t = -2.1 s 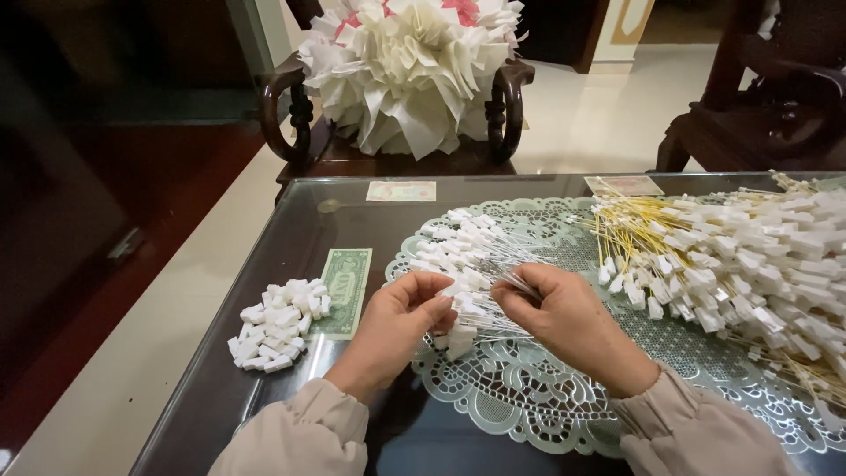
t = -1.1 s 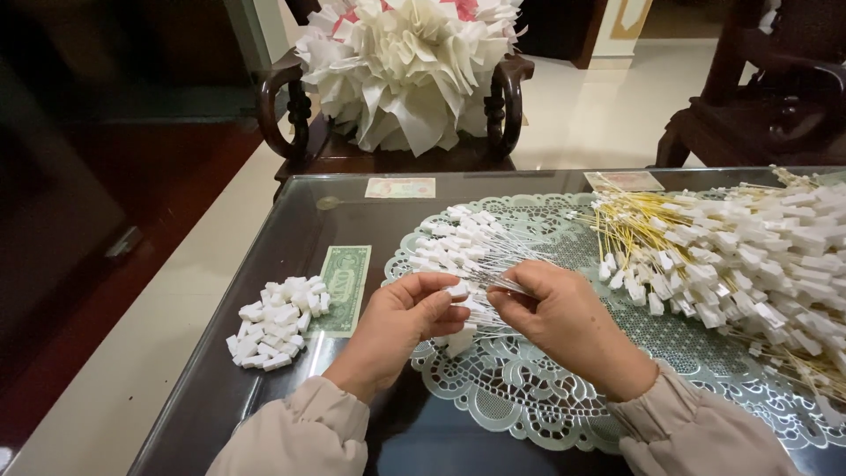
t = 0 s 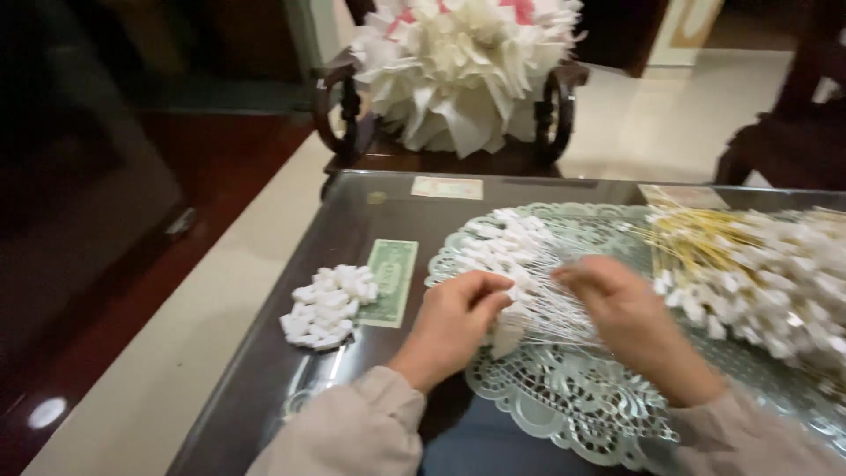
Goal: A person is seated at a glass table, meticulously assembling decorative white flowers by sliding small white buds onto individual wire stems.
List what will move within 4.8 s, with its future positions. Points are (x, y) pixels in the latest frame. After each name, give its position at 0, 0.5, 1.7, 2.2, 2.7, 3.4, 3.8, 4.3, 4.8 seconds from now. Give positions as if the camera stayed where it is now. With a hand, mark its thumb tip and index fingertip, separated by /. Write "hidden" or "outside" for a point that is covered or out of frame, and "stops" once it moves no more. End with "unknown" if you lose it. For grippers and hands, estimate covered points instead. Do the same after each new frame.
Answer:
bundle of silver wire stems: (571, 267) (605, 248) (550, 283) (565, 291) (560, 294) (562, 291) (557, 296) (547, 295) (566, 261)
left hand: (506, 297)/(512, 292) (354, 303)/(369, 297) (508, 290)/(515, 290) (499, 288)/(508, 268) (495, 287)/(501, 276) (497, 288)/(505, 281) (505, 293)/(507, 288) (511, 293)/(512, 289) (370, 286)/(366, 282)
right hand: (567, 284)/(549, 281) (602, 253)/(600, 280) (541, 293)/(553, 328) (541, 293)/(571, 322) (539, 299)/(580, 324) (539, 297)/(580, 323) (534, 302)/(571, 329) (531, 301)/(544, 325) (561, 272)/(542, 282)

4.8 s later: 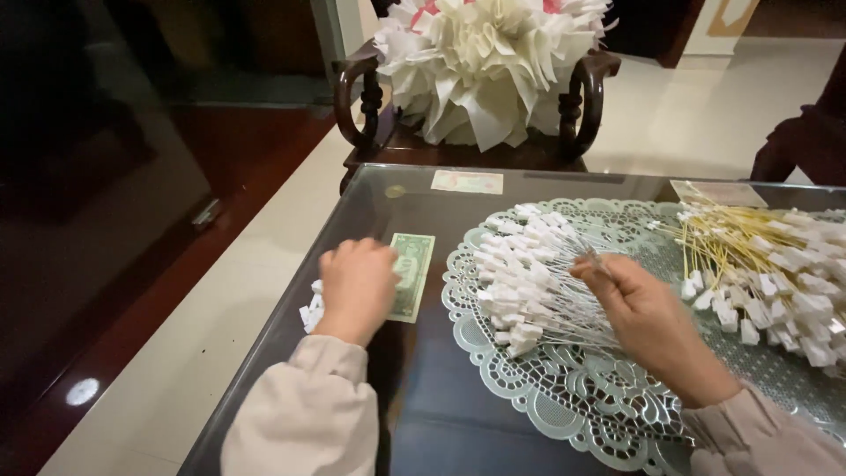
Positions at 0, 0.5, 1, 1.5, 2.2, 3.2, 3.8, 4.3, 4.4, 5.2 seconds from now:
bundle of silver wire stems: (592, 259) (594, 265) (578, 283) (577, 283) (594, 291) (588, 292) (574, 298) (593, 266) (599, 265) (558, 300)
small white bud: hidden hidden hidden (536, 303) (522, 290) (528, 295) (534, 296) hidden hidden hidden
small white bud: hidden hidden (410, 294) (410, 294) (410, 294) (410, 294) (410, 294) (450, 298) (459, 299) (541, 308)
left hand: (391, 279)/(387, 276) (407, 300)/(420, 286) (515, 293)/(524, 285) (531, 298)/(534, 296) (512, 288)/(524, 284) (519, 294)/(524, 288) (522, 295)/(524, 291) (433, 298)/(417, 276) (412, 296)/(407, 291) (533, 305)/(531, 292)
right hand: (586, 270)/(566, 280) (591, 273)/(581, 293) (562, 292)/(577, 320) (562, 288)/(582, 320) (562, 298)/(598, 325) (561, 299)/(599, 327) (552, 302)/(569, 325) (583, 275)/(570, 275) (590, 275)/(575, 271) (551, 310)/(548, 327)

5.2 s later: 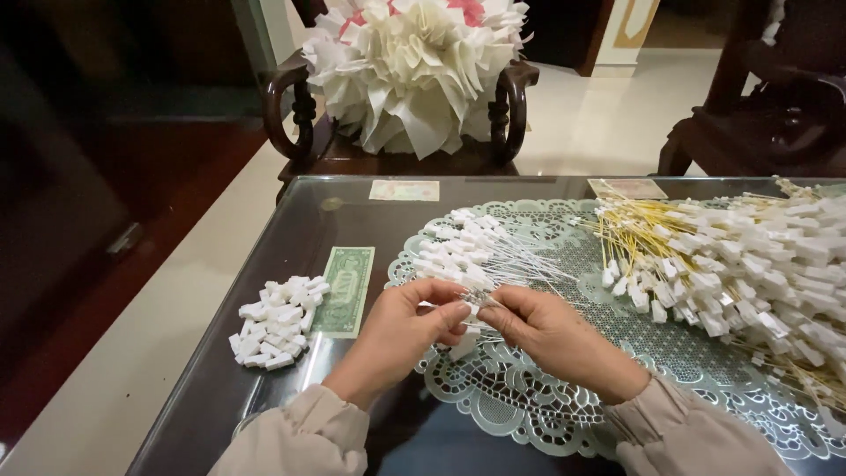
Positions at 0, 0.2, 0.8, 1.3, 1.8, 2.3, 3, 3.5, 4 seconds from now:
bundle of silver wire stems: (490, 300) (487, 300) (506, 286) (505, 286) (515, 290) (522, 285) (519, 288) (508, 294) (508, 294)
small white bud: (471, 311) (471, 310) (473, 308) (474, 309) (464, 302) (457, 295) (458, 297) stops
left hand: (466, 308)/(465, 295) (467, 306)/(469, 300) (467, 307)/(467, 304) (467, 304)/(468, 305) (461, 305)/(466, 292) (449, 298)/(458, 287) (449, 300)/(458, 288) (456, 301)/(463, 294) (457, 299)/(465, 292)
right hand: (484, 311)/(484, 327) (484, 312)/(481, 327) (486, 296)/(488, 312) (487, 297)/(489, 311) (485, 303)/(485, 313) (498, 294)/(510, 317) (495, 296)/(531, 319) (490, 309)/(502, 325) (488, 303)/(502, 315)

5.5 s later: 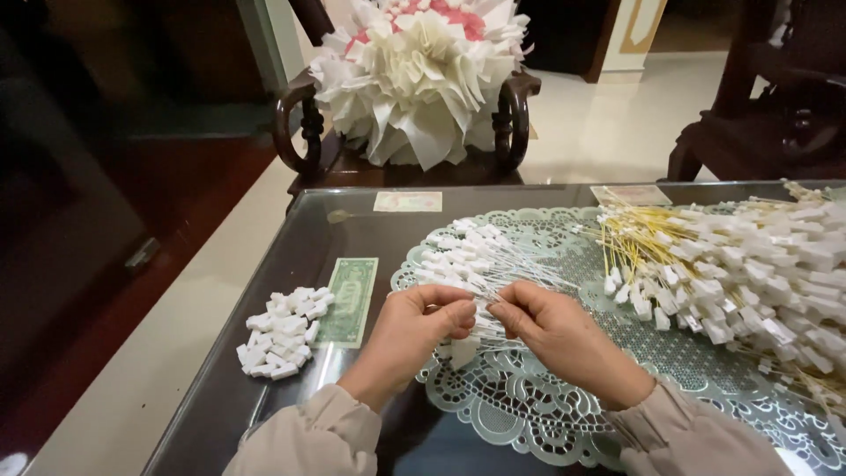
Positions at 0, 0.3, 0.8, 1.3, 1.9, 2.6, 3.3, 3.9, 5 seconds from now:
bundle of silver wire stems: (496, 296) (489, 305) (520, 297) (523, 297) (523, 300) (517, 299) (516, 299) (519, 296) (499, 308)
small white bud: hidden (471, 314) (466, 307) (461, 300) (463, 303) (469, 308) (468, 306) (458, 306) (472, 313)
left hand: (471, 307)/(470, 300) (470, 306)/(469, 308) (459, 307)/(469, 298) (451, 300)/(462, 290) (455, 307)/(461, 296) (466, 314)/(469, 299) (461, 311)/(465, 300) (451, 306)/(457, 296) (462, 313)/(466, 304)
right hand: (496, 307)/(496, 324) (489, 317)/(488, 327) (492, 306)/(494, 325) (508, 309)/(510, 330) (498, 305)/(541, 326) (496, 306)/(519, 334) (495, 307)/(537, 331) (510, 311)/(505, 311) (494, 320)/(487, 318)

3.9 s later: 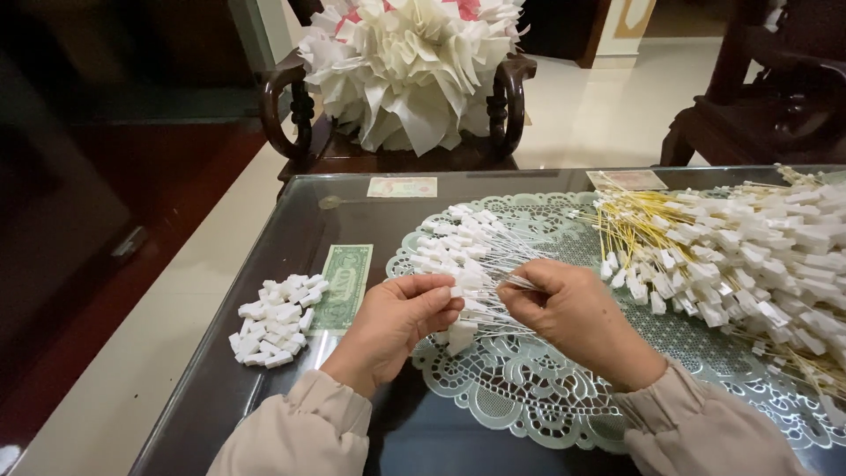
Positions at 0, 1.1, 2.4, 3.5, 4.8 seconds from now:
bundle of silver wire stems: (518, 280) (497, 293) (509, 261) (513, 286) (515, 286)
small white bud: hidden hidden hidden (462, 309) (455, 281)
left hand: (449, 291)/(454, 281) (460, 299)/(463, 289) (383, 311)/(381, 301) (466, 283)/(473, 295) (448, 273)/(448, 280)
right hand: (509, 295)/(504, 295) (493, 304)/(485, 303) (512, 271)/(505, 283) (487, 294)/(506, 311) (491, 292)/(524, 317)

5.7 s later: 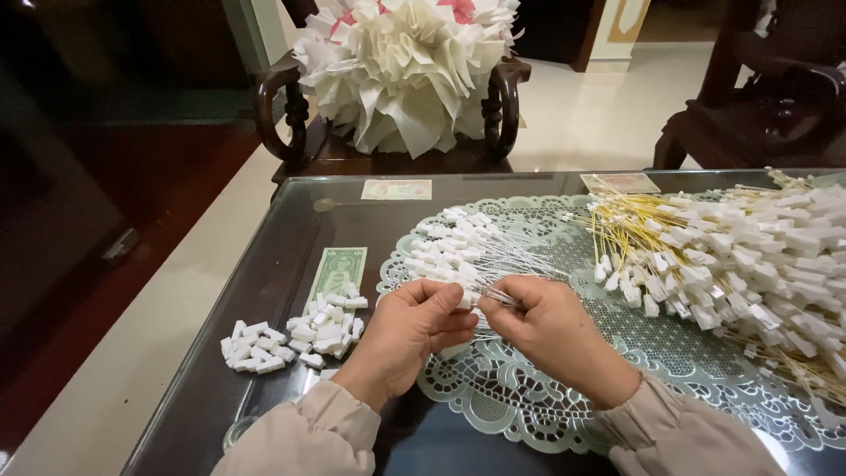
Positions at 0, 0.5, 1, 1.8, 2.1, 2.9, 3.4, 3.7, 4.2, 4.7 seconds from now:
bundle of silver wire stems: (498, 295) (502, 273) (511, 251) (503, 285) (514, 284) (504, 288) (506, 288) (512, 284) (505, 290) (495, 294)
small white bud: hidden hidden hidden (461, 326) (446, 295) (445, 293) (453, 294) (448, 294) (455, 301) (460, 303)
left hand: (459, 288)/(457, 297) (424, 270)/(408, 247) (368, 297)/(368, 295) (461, 297)/(466, 305) (444, 291)/(454, 280) (436, 280)/(430, 285) (442, 286)/(457, 283) (443, 297)/(448, 283) (450, 300)/(461, 287) (455, 306)/(466, 291)
right hand: (479, 302)/(510, 328) (493, 288)/(487, 297) (504, 270)/(506, 294) (478, 302)/(513, 318) (486, 297)/(486, 314) (480, 301)/(500, 326) (484, 300)/(507, 325) (495, 298)/(517, 319) (483, 304)/(507, 327) (478, 304)/(506, 329)

